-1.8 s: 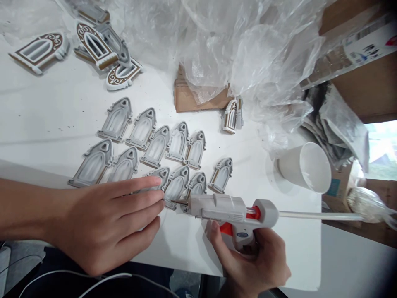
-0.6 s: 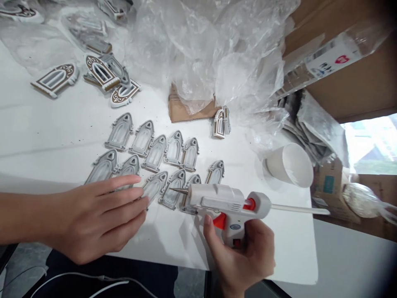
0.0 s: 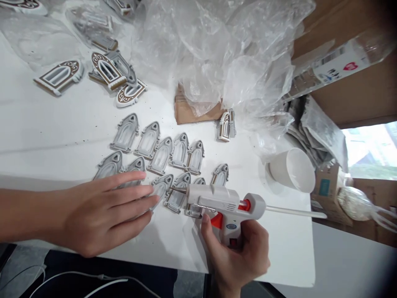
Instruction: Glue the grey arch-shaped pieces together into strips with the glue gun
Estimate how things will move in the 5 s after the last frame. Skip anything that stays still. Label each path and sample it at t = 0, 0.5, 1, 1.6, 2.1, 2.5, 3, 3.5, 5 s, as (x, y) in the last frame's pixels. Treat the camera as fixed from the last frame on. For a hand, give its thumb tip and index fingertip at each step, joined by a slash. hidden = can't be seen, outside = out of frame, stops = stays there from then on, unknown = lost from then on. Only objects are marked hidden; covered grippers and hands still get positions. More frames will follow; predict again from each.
white hot glue gun with red trigger: (223, 204) (224, 204) (223, 203) (222, 202) (220, 201) (221, 201) (222, 203) (220, 208) (211, 215)
right hand: (207, 210)/(236, 220) (209, 210)/(235, 221) (209, 209)/(234, 219) (208, 209)/(231, 218) (205, 208)/(231, 217) (207, 208)/(233, 217) (207, 211)/(233, 218) (206, 216)/(229, 219) (203, 219)/(226, 219)

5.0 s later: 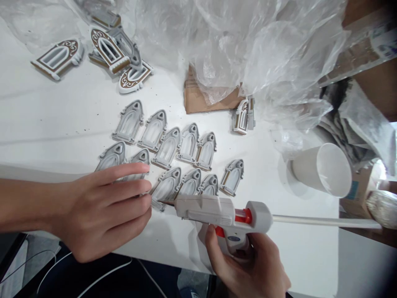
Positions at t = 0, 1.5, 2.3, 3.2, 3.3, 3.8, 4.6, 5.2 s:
white hot glue gun with red trigger: (222, 215) (238, 211) (208, 193) (203, 193) (203, 193) (206, 194) (207, 202) (195, 200)
left hand: (137, 218)/(148, 212) (115, 206)/(117, 202) (106, 191)/(122, 190) (99, 196)/(120, 192) (100, 196)/(119, 191) (108, 194)/(119, 187) (107, 180)/(111, 179) (108, 180)/(110, 179)
right hand: (212, 219)/(239, 221) (214, 214)/(251, 231) (197, 197)/(223, 210) (196, 196)/(213, 208) (197, 195)/(214, 210) (197, 195)/(216, 218) (198, 204)/(217, 218) (195, 206)/(211, 221)

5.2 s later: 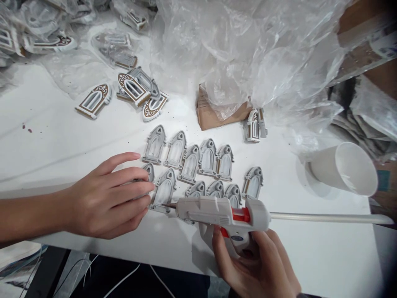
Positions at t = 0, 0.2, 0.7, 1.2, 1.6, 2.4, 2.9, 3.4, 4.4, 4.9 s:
white hot glue gun with red trigger: (223, 214) (222, 215) (224, 217) (233, 220) (248, 218) (225, 196) stops
left hand: (144, 202)/(146, 201) (143, 202)/(144, 202) (142, 204)/(147, 203) (142, 197)/(155, 182) (143, 202)/(164, 167) (148, 202)/(149, 194) (144, 198)/(144, 190) (140, 192)/(142, 191) (141, 195)/(145, 193) (140, 196)/(139, 198)
right hand: (223, 219)/(242, 235) (222, 219)/(243, 236) (219, 221)/(245, 234) (222, 222)/(248, 234) (227, 221)/(250, 234) (214, 203)/(240, 215) (214, 201)/(237, 213) (216, 202)/(237, 215) stops

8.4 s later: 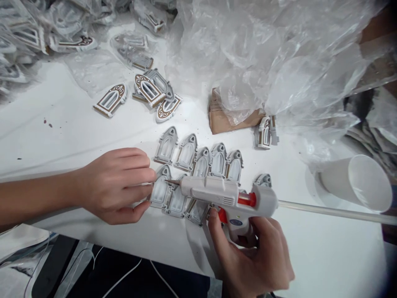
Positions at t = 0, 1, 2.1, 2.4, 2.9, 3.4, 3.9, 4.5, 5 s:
white hot glue gun with red trigger: (228, 197) (226, 194) (218, 205) (216, 205) (219, 206) (216, 206) (215, 206) (220, 206) (218, 206)
left hand: (148, 195)/(145, 194) (149, 194)/(143, 195) (146, 189)/(145, 191) (146, 189)/(144, 190) (147, 189)/(142, 191) (146, 190)/(144, 192) (146, 201)/(154, 198) (146, 197)/(148, 200) (147, 197)/(150, 198)
right hand: (220, 206)/(242, 221) (219, 204)/(240, 220) (217, 216)/(236, 223) (218, 216)/(233, 221) (218, 216)/(238, 225) (218, 216)/(234, 220) stops

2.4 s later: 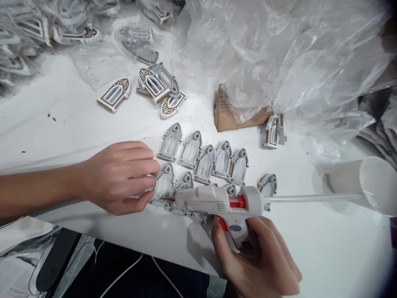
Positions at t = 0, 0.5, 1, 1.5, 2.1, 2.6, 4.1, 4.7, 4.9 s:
white hot glue gun with red trigger: (220, 204) (223, 205) (219, 204) (218, 205) (223, 205) (222, 205) (300, 163) (276, 160) (264, 159)
left hand: (149, 186)/(147, 187) (150, 186)/(145, 187) (149, 187)/(147, 188) (149, 197)/(156, 194) (149, 193)/(151, 196) (150, 194)/(153, 195) (173, 191)/(193, 165) (175, 198)/(195, 172) (178, 199)/(195, 173)
right hand: (221, 215)/(237, 221) (222, 215)/(242, 225) (221, 215)/(238, 220) (220, 217)/(239, 223) (219, 218)/(240, 221) (219, 216)/(241, 221) (280, 182)/(302, 184) (259, 176)/(281, 176) (251, 176)/(274, 176)

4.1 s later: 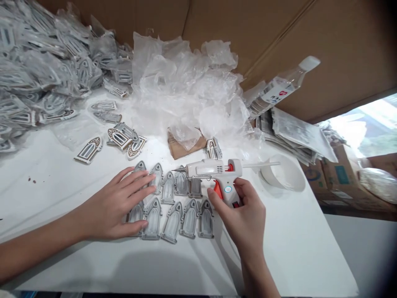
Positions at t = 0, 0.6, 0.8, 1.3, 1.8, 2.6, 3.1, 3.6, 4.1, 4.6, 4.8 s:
white hot glue gun with red trigger: (219, 172) (209, 172) (203, 173) (200, 174) (195, 174) (196, 174) (200, 174) (199, 178) (195, 181) stops
left hand: (143, 217)/(155, 190) (146, 223)/(158, 196) (148, 222)/(159, 196) (148, 222)/(158, 197) (144, 219)/(157, 200) (143, 215)/(156, 198) (142, 214)/(153, 198) (137, 214)/(145, 205) (137, 212)/(144, 204) stops
right hand: (210, 188)/(227, 185) (200, 187)/(217, 183) (196, 188)/(213, 184) (193, 187)/(211, 185) (191, 186)/(208, 184) (192, 186)/(209, 185) (193, 187)/(211, 186) (195, 194)/(211, 186) (195, 198)/(205, 187) stops

